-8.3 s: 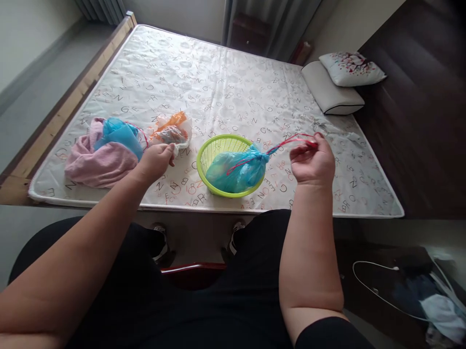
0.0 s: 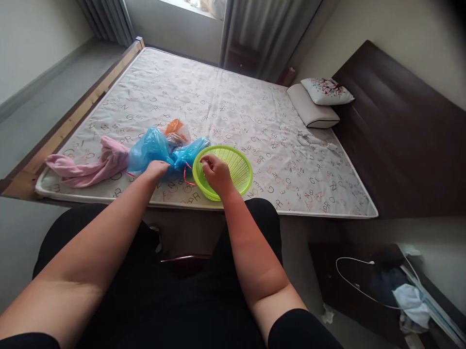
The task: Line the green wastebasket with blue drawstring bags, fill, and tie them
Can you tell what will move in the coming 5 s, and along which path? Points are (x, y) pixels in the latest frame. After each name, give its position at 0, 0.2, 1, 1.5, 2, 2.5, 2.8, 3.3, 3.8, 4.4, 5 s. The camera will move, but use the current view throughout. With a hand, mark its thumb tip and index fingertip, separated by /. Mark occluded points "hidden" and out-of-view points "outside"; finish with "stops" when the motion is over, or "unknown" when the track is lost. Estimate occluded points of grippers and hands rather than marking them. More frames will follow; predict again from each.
blue drawstring liner bag: (149, 151) (166, 152) (219, 143) (211, 149) (212, 145) (206, 156) (217, 162) (237, 171) (241, 175) (235, 170) (235, 169)
left hand: (177, 160)/(171, 168) (171, 136)/(167, 142) (214, 153)/(211, 140) (198, 145)/(197, 144) (192, 135)/(194, 133) (208, 152)/(206, 158) (201, 130)/(206, 137) (194, 167)/(191, 159) (216, 183)/(219, 180) (226, 177)/(225, 174) (223, 181)/(223, 179)
right hand: (203, 161)/(199, 164) (207, 160)/(204, 160) (230, 149)/(224, 157) (219, 159)/(212, 163) (222, 152)/(217, 158) (212, 158)/(215, 155) (240, 142)/(237, 144) unknown

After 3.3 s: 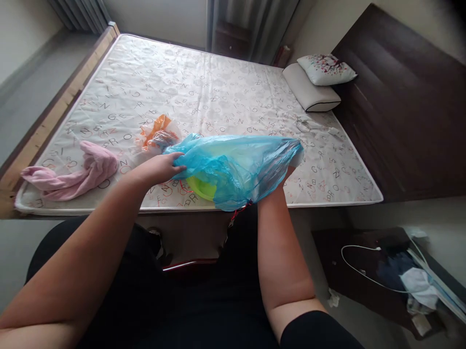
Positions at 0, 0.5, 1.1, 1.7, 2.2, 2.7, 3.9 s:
blue drawstring liner bag: (233, 169) (237, 174) (230, 169) (229, 167) (217, 172) (219, 170) (227, 171)
left hand: (184, 169)/(181, 159) (210, 184)/(214, 181) (221, 177)/(220, 174) (218, 182)/(217, 180) (206, 157)/(205, 157) (192, 159)/(202, 147) (201, 177)/(203, 146)

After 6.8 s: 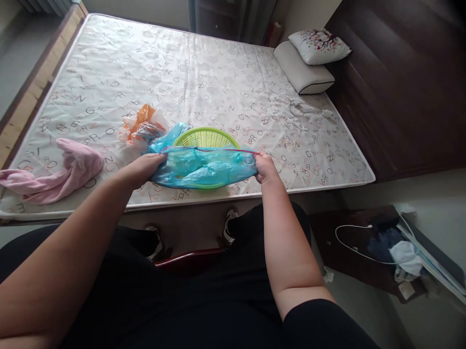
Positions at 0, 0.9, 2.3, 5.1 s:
green plastic wastebasket: (207, 157) (200, 170) (197, 188) (208, 185)
blue drawstring liner bag: (206, 167) (201, 176) (197, 190) (212, 185)
right hand: (249, 155)/(251, 153) (236, 155)/(236, 157) (227, 158)/(228, 160) (193, 199)/(190, 199)

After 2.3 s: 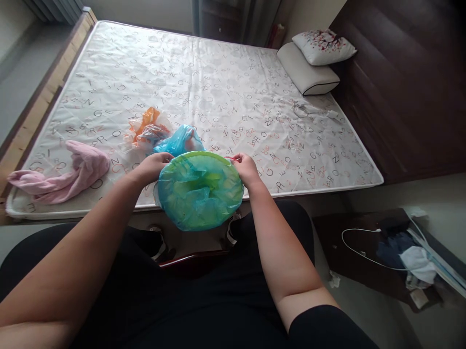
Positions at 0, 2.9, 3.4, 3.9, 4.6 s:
green plastic wastebasket: (200, 189) (206, 188) (208, 186) (205, 185) (205, 169)
blue drawstring liner bag: (200, 191) (216, 186) (214, 187) (216, 185) (210, 171)
left hand: (181, 172)/(177, 166) (186, 173)/(184, 174) (189, 174)/(185, 175) (187, 173)/(184, 175) (153, 147)/(150, 150)
right hand: (231, 160)/(231, 161) (197, 200)/(193, 200) unknown

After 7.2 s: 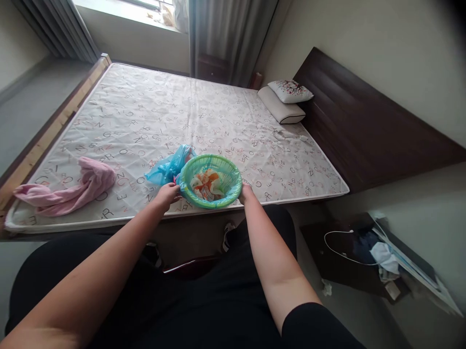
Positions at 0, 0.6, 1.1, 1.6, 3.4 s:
blue drawstring liner bag: (210, 181) (207, 177) (211, 172) (212, 170) (204, 167)
left hand: (185, 187)/(181, 186) (179, 176)/(175, 175) (189, 178)/(185, 175) (183, 173)/(182, 171) (180, 175)/(179, 178)

